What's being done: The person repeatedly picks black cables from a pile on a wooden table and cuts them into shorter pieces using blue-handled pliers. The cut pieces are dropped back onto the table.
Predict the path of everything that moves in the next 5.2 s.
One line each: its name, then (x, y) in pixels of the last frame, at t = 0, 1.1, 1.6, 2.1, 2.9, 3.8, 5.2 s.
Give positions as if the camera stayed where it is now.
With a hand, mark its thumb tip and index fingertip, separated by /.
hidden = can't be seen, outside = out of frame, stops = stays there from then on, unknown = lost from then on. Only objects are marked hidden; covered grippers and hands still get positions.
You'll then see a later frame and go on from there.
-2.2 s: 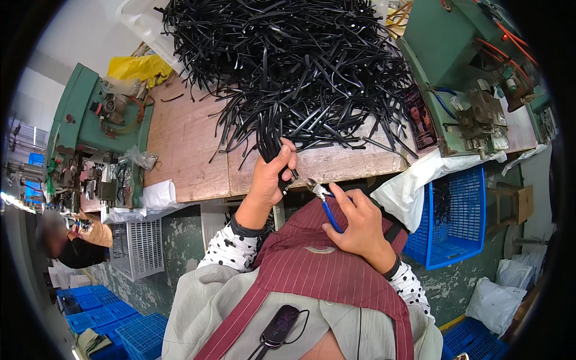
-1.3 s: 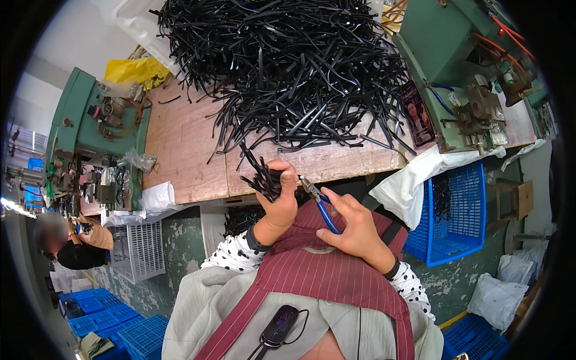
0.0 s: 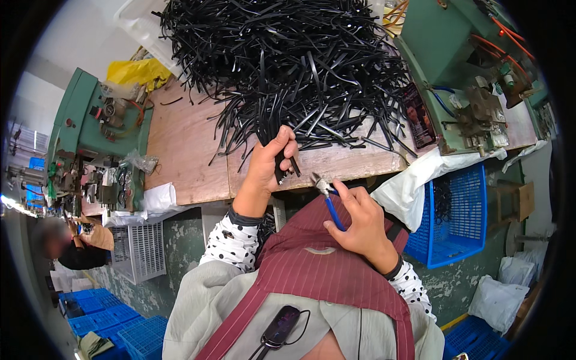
bundle of black cable strips: (273, 139) (262, 153) (258, 153) (285, 110) (278, 147) (275, 150) (324, 124)
left hand: (283, 127)/(292, 133) (274, 148)/(284, 150) (274, 144)/(281, 149) (298, 122)/(299, 116) (282, 137)/(294, 146) (280, 143)/(290, 151) (322, 127)/(319, 120)

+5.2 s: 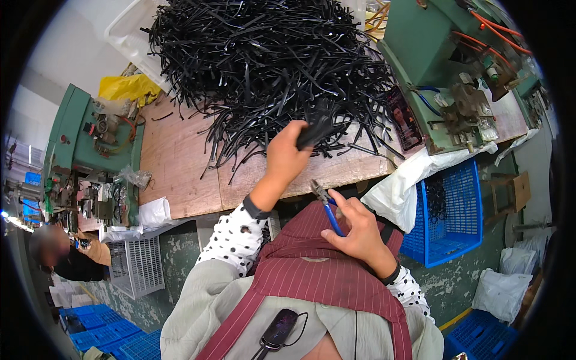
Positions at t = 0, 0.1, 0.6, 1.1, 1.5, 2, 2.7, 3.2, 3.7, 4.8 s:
blue-handled cutting pliers: (326, 202) (330, 199) (311, 208) (315, 206) (317, 204) (325, 199) (313, 206) (308, 216) (318, 204) (298, 217)
bundle of black cable strips: (311, 133) (280, 131) (267, 163) (254, 165) (260, 182) (271, 147) (268, 164) (265, 167) (252, 179) hidden
left hand: (308, 136)/(305, 129) (293, 131)/(294, 133) (260, 144)/(278, 163) (246, 160)/(270, 168) (273, 183)/(278, 177) (285, 142)/(284, 148) (267, 144)/(281, 155) (258, 148)/(273, 166) (270, 186)/(276, 180) (231, 161)/(229, 158)
right hand: (324, 234)/(330, 190) (327, 230)/(334, 187) (324, 230)/(317, 191) (328, 231)/(321, 192) (323, 236)/(320, 193) (325, 230)/(326, 190) (321, 230)/(320, 190) (324, 237)/(313, 198) (324, 239)/(321, 194) (302, 248)/(299, 206)

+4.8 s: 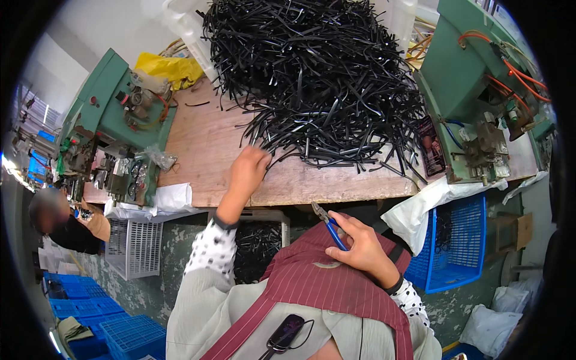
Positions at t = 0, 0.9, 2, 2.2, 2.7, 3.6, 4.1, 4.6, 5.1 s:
blue-handled cutting pliers: (328, 222) (326, 219) (321, 227) (325, 218) (327, 209) (334, 207) (327, 211) stops
bundle of black cable strips: hidden (292, 172) (268, 194) (276, 171) (282, 167) (293, 161) (294, 165) (270, 171) (272, 174)
left hand: (267, 159)/(265, 156) (281, 152)/(295, 167) (279, 206)/(292, 202) (277, 170)/(290, 178) (298, 146)/(291, 142) (293, 154)/(303, 165) (292, 150)/(304, 168) (274, 168)/(292, 180) (278, 174)/(296, 185)
right hand: (327, 252)/(331, 211) (331, 245)/(333, 206) (323, 256)/(326, 217) (326, 246)/(328, 210) (326, 236)/(331, 200) (334, 234)/(341, 197) (334, 230)/(334, 195) (330, 235)/(331, 198) (329, 241)/(330, 204)

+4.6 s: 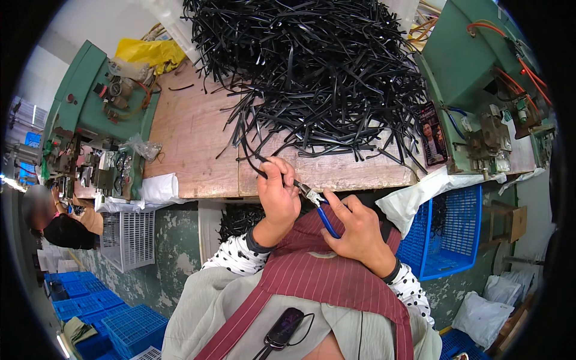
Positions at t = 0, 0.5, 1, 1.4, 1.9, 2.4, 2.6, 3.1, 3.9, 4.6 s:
blue-handled cutting pliers: (320, 204) (321, 207) (325, 205) (325, 205) (334, 202) (324, 199) (324, 201) (324, 199) (324, 200) (332, 198)
bundle of black cable strips: (258, 162) (260, 166) (271, 148) (279, 136) (286, 124) (284, 140) (289, 142) (265, 168) (275, 147) (260, 142)
left hand: (262, 159)/(282, 171) (267, 166)/(287, 177) outside (246, 231)/(249, 216) (288, 125)/(282, 120) (288, 134)/(299, 151) (296, 141)/(303, 158) (283, 168)/(295, 171) (275, 152)/(273, 144) (285, 140)/(288, 132)
right hand: (325, 229)/(326, 190) (324, 235)/(325, 196) (323, 235)/(331, 195) (321, 236)/(330, 195) (328, 231)/(339, 191) (329, 222)/(332, 183) (332, 222)/(332, 184) (324, 232)/(330, 186) (322, 232)/(330, 190) (327, 230)/(337, 187)

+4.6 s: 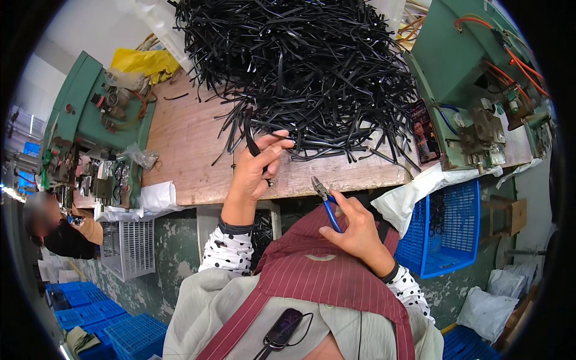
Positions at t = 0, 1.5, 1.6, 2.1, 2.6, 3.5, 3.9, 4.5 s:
blue-handled cutting pliers: (327, 199) (317, 205) (318, 205) (319, 205) (326, 207) (318, 209) stops
bundle of black cable strips: (254, 147) (261, 167) (258, 164) (304, 122) (282, 104) (268, 154) (274, 155) (256, 177)
left hand: (278, 145)/(281, 136) (270, 171)/(281, 171) (264, 163)/(279, 166) (306, 125)/(303, 122) (282, 115)/(274, 98) (273, 145)/(289, 155) (281, 144)/(297, 156) (266, 166)/(279, 171)
right hand: (322, 231)/(331, 189) (319, 236)/(320, 193) (320, 236)/(319, 194) (319, 237)/(324, 195) (323, 238)/(330, 196) (325, 233)/(326, 194) (328, 235)/(323, 198) (323, 240)/(324, 199)

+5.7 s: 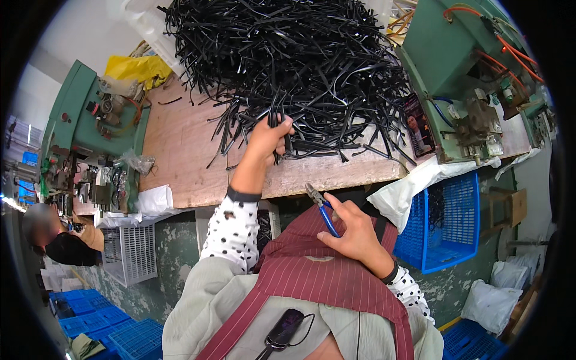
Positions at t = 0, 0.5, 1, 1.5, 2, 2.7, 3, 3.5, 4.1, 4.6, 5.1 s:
bundle of black cable strips: (276, 121) (275, 144) (253, 158) (257, 175) (284, 164) (283, 141) (299, 132) (284, 158) (291, 154) (263, 148) (273, 150)
left hand: (290, 116)/(290, 123) (275, 136)/(289, 157) (259, 151)/(279, 165) (268, 173)/(283, 173) (282, 174)/(285, 157) (275, 142)/(279, 129) (287, 134)/(291, 125) (274, 165)/(276, 154) (280, 160)/(280, 154) (270, 142)/(283, 154) (277, 148)/(288, 161)

